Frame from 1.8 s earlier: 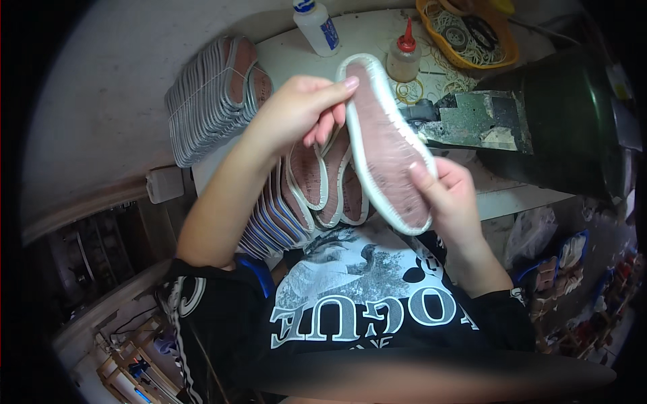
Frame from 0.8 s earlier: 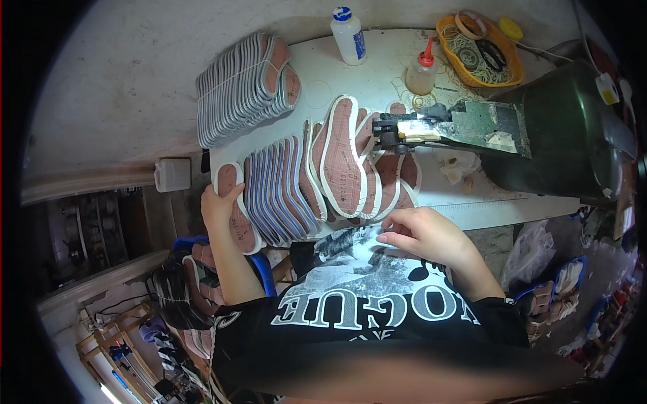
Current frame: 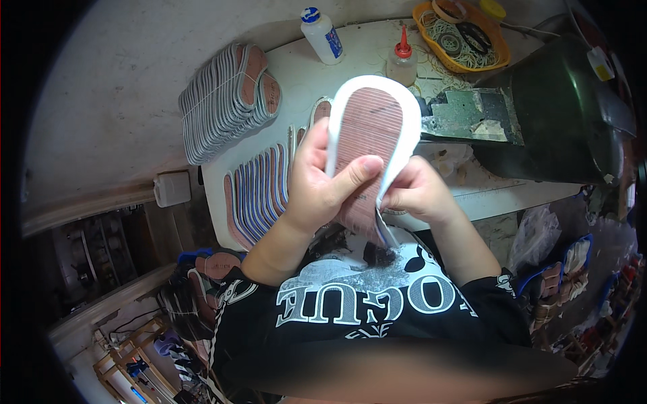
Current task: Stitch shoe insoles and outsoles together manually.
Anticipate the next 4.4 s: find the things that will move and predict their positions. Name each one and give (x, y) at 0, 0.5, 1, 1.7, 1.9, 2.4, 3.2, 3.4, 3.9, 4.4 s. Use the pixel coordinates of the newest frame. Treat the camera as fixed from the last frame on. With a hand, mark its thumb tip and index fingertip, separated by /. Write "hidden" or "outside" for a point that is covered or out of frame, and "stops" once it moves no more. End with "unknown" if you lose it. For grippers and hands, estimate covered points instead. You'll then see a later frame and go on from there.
pink insole with white edging: (366, 157) (346, 141) (386, 140) (373, 128) (372, 132) (358, 124) (374, 166) (395, 171) (381, 145) (380, 125)
left hand: (376, 160)/(363, 121) (359, 115)/(349, 92) (382, 99)/(368, 89) (369, 75)/(331, 44) (373, 143)/(383, 106) (367, 124)/(345, 108) (381, 128)/(357, 160) (387, 152)/(362, 178) (356, 123)/(345, 140) (349, 83)/(327, 108)
right hand: (375, 199)/(362, 186) (380, 208)/(372, 205) (411, 191)/(397, 188) (383, 183)/(368, 190) (378, 167)/(363, 173) (383, 147)/(364, 144) (377, 171)/(370, 165) (400, 167)/(393, 158) (390, 224)/(385, 228) (391, 171)/(372, 177)

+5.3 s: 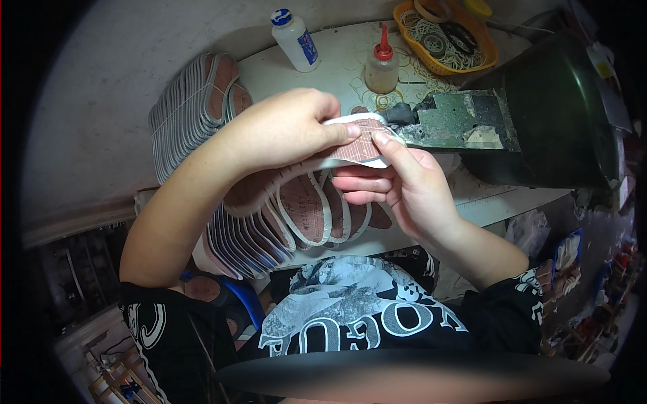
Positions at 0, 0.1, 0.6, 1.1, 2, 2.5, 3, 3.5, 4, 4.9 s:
pink insole with white edging: (318, 155) (303, 168) (386, 184) (371, 141) (304, 251) (311, 170) (307, 161) stops
pink insole with white edging: hidden hidden hidden (209, 244) (209, 244) (217, 239) (220, 231) (258, 210) (353, 183) (364, 148)
left hand: (355, 133)/(325, 138) (358, 133)/(329, 146) (371, 125)/(346, 173) (346, 88)/(335, 126) (197, 314)/(187, 281) (197, 204)/(193, 200) (214, 225)/(197, 229) (234, 216)/(239, 190) (339, 193)/(347, 172) (361, 102)/(335, 95)
right hand: (386, 131)/(353, 146) (387, 129)/(352, 143) (390, 154)/(359, 169) (393, 159)/(369, 165) (326, 286)/(303, 292) (320, 223)/(318, 218) (469, 285)/(463, 246) (410, 250)/(384, 248) (362, 221)/(350, 225) (389, 203)/(376, 194)

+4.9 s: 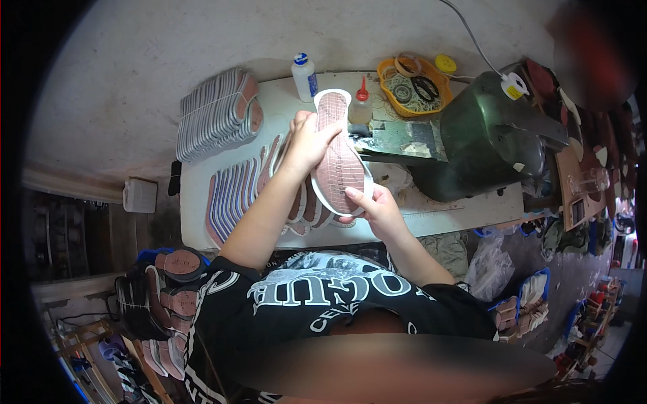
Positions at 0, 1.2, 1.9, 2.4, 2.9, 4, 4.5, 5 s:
pink insole with white edging: (338, 157) (310, 149) (311, 169) (292, 183) (277, 190) (337, 144) (328, 141) (311, 141)
left hand: (340, 126)/(324, 121) (287, 127)/(302, 113) (334, 182)/(327, 159) (310, 195)/(301, 160) (290, 208)/(296, 179) (334, 127)/(334, 131) (335, 142)/(344, 125) (329, 138)/(317, 130)
right hand: (349, 192)/(341, 187) (328, 202)/(319, 203) (375, 175)/(373, 173) (343, 185)/(340, 180) (318, 193)/(321, 194) (339, 179)/(328, 178) (346, 151)/(330, 154) (347, 146)/(331, 151)

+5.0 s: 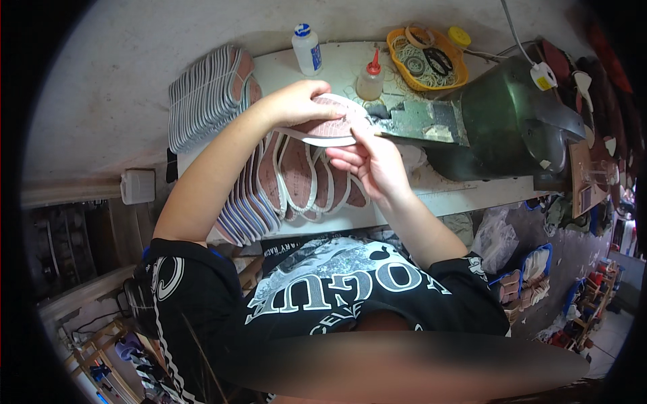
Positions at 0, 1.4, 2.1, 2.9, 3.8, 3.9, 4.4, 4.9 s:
pink insole with white edging: (319, 121) (356, 143) (351, 111) (305, 153) (332, 183) (328, 180) (366, 159) (324, 148)
left hand: (340, 117)/(325, 108) (349, 106)/(336, 121) (351, 114)/(355, 97) (344, 126)/(330, 132) (348, 128)/(329, 142) (347, 124)/(328, 137) (354, 113)/(335, 132) (292, 91)/(299, 112)
right hand: (362, 127)/(343, 132) (364, 185)/(347, 187) (358, 130)/(339, 132) (367, 124)/(347, 128) (361, 129)/(348, 134) (359, 123)/(346, 129) (383, 175)/(371, 184) (350, 159)/(338, 163)

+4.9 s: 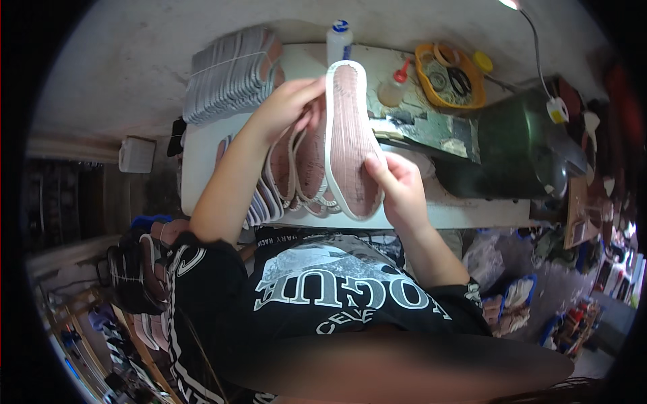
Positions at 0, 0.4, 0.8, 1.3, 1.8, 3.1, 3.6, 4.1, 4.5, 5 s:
pink insole with white edging: (351, 141) (299, 160) stops
pink insole with white edging: hidden (223, 187) (253, 147) (354, 181) (353, 139) (344, 119) (297, 154) (238, 178) (310, 171) (368, 140)
left hand: (323, 81)/(325, 104) (225, 179)/(211, 184) (265, 173)/(235, 144) (356, 167)/(364, 153) (362, 124)/(360, 108) (350, 96)/(362, 93) (307, 159)/(308, 135) (246, 187)/(251, 166) (300, 146)/(305, 131) (370, 109)/(362, 102)
right hand: (372, 157)/(358, 160) (318, 182)/(332, 157) (307, 215)/(311, 187) (359, 191)/(343, 193) (364, 187)/(355, 182) (352, 184)/(340, 178) (367, 162)/(365, 164) (289, 185)/(291, 174) (336, 222)/(324, 203) (372, 186)/(356, 182)

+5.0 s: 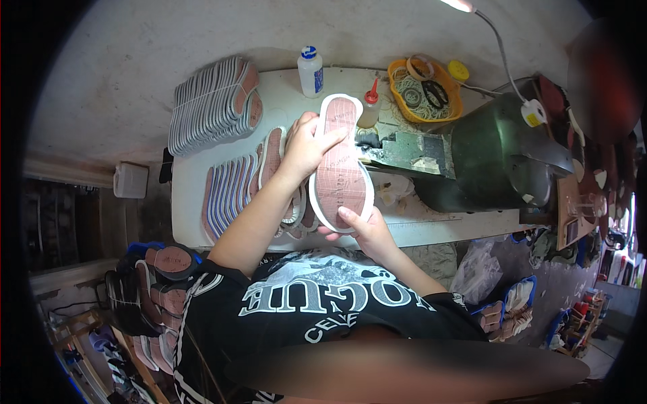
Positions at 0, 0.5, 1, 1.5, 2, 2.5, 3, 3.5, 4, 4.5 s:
pink insole with white edging: (340, 165) (339, 155) (334, 154) (319, 147) (313, 185) (344, 185) (346, 167) (344, 142) (332, 148) (304, 189)
left hand: (340, 133)/(334, 126) (342, 120)/(326, 110) (339, 150)/(337, 132) (330, 140)/(316, 131) (339, 155)/(320, 165) (342, 159)/(327, 172) (338, 133)/(322, 149) (342, 140)/(360, 109) (339, 145)/(325, 129) (338, 150)/(318, 161)
right hand: (344, 210)/(330, 206) (348, 183)/(330, 188) (347, 173)/(331, 170) (356, 156)/(333, 160) (360, 157)/(346, 159) (354, 167)/(346, 167) (344, 214)/(335, 216) (343, 165)/(330, 168) (355, 152)/(337, 159) (357, 152)/(338, 157)

